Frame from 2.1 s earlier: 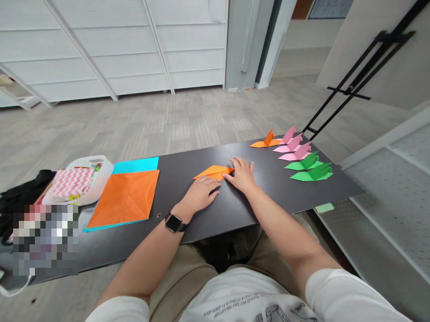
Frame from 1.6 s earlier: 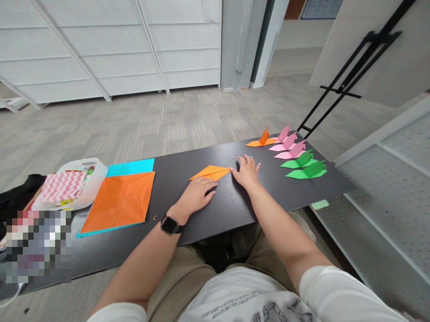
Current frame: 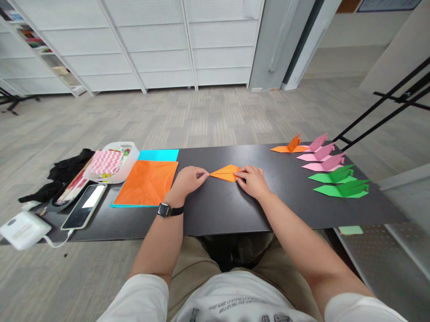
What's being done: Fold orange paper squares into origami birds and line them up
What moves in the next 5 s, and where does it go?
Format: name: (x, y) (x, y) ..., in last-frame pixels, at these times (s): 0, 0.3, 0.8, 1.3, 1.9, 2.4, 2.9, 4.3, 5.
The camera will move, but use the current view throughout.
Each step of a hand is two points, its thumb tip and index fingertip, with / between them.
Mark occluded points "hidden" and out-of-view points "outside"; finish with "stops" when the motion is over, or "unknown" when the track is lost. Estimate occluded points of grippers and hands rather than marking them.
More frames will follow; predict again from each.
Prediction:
left hand: (207, 175)/(209, 176) (224, 183)/(226, 175) (224, 180)/(225, 181) (227, 183)/(226, 185) (226, 182)/(228, 182) (226, 183)/(230, 184) (226, 182)/(231, 184) (232, 187)/(229, 178) (230, 185)/(233, 180)
right hand: (238, 178)/(234, 175) (234, 182)/(229, 176) (232, 181)/(231, 181) (233, 182)/(234, 184) (234, 181)/(234, 179) (240, 180)/(239, 174) (234, 181)/(232, 179) (240, 178)/(233, 175) (233, 181)/(232, 183)

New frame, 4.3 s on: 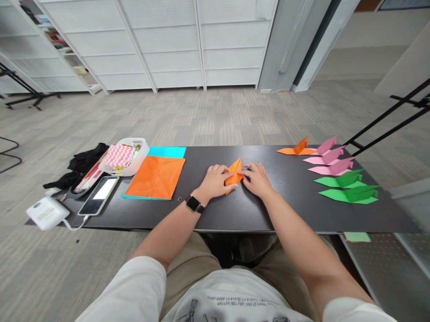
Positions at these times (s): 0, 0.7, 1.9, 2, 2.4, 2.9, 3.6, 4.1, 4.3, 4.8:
partly folded orange origami bird: (234, 174) (234, 178) (237, 178) (237, 178) (235, 179) (235, 178) (234, 180) (234, 183) (232, 184) (239, 182)
left hand: (236, 186)/(234, 177) (235, 184)/(237, 179) (233, 181)/(236, 178) (233, 181)/(236, 178) (229, 182)/(232, 175) (231, 185)/(233, 182) (228, 184)/(231, 185) (226, 180)/(229, 181) (226, 177)/(228, 180) (234, 189)/(237, 187)
right hand: (245, 178)/(238, 174) (238, 180)/(236, 182) (247, 175)/(244, 172) (243, 176)/(240, 173) (241, 178)/(238, 175) (241, 177)/(239, 175) (239, 183)/(238, 178) (237, 191)/(234, 181) (241, 182)/(238, 183) (240, 177)/(243, 175)

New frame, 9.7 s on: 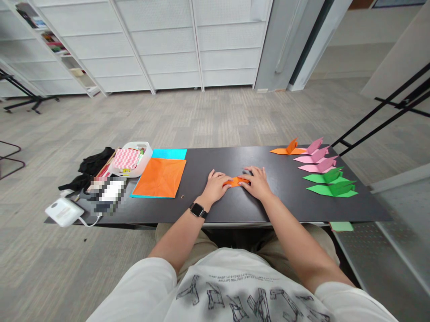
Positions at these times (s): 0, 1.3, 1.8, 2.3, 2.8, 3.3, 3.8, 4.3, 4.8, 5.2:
partly folded orange origami bird: (235, 182) (235, 181) (235, 180) (234, 177) (227, 151) (224, 153) (224, 155) (224, 155) (230, 158) (232, 166)
left hand: (230, 185)/(233, 181) (232, 183)/(235, 184) (230, 179)/(233, 176) (235, 177)/(234, 177) (222, 158)/(222, 158) (224, 159)/(223, 157) (225, 160)/(225, 156) (228, 160)/(228, 157) (229, 160)/(227, 158) (228, 165)/(225, 158)
right hand: (240, 182)/(238, 178) (238, 182)/(236, 183) (238, 176)/(237, 175) (239, 176)/(237, 176) (239, 158)/(242, 153) (230, 160)/(228, 158) (231, 161)/(227, 158) (233, 160)/(230, 156) (233, 159)/(233, 160) (234, 163)/(237, 156)

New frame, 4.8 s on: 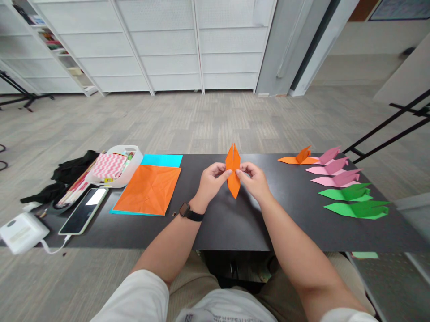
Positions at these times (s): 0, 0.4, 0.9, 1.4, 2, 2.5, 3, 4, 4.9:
partly folded orange origami bird: (233, 169) (234, 178) (234, 190) (234, 191) (234, 190) (234, 190) (234, 189) (234, 190) (233, 173)
left hand: (232, 172)/(229, 169) (230, 176)/(226, 168) (230, 186)/(231, 184) (227, 190)/(234, 188) (229, 188)/(233, 190) (232, 188)/(228, 188) (231, 186)/(230, 183) (230, 188)/(231, 187) (228, 173)/(224, 167)
right hand: (236, 171)/(237, 172) (237, 174)/(241, 166) (239, 185)/(238, 177) (239, 183)/(236, 184) (242, 191)/(236, 185) (237, 186)/(239, 187) (238, 185)/(239, 182) (239, 188)/(237, 183) (235, 177)/(233, 173)

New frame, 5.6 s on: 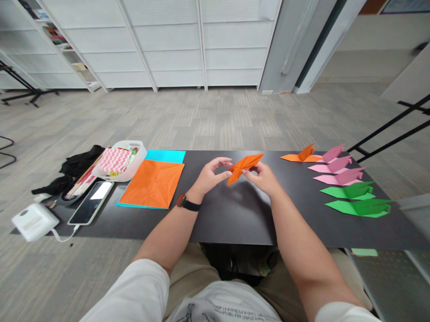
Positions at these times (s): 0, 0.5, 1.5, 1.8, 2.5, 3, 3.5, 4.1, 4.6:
partly folded orange origami bird: (242, 167) (235, 176) (235, 174) (236, 173) (234, 173) (235, 174) (235, 172) (234, 172) (237, 176)
left hand: (232, 171)/(232, 163) (226, 170)/(230, 172) (234, 184)/(233, 183) (234, 181)/(232, 179) (233, 180)/(232, 178) (232, 182)/(232, 177) (232, 182)/(230, 168) (232, 182)/(229, 168) (228, 178)/(230, 166)
right hand: (241, 171)/(240, 167) (241, 174)/(238, 176) (239, 184)/(239, 184) (237, 180)/(239, 180) (238, 180)/(240, 178) (240, 181)/(242, 177) (239, 176)/(240, 172) (240, 175)/(239, 171) (244, 169)/(243, 169)

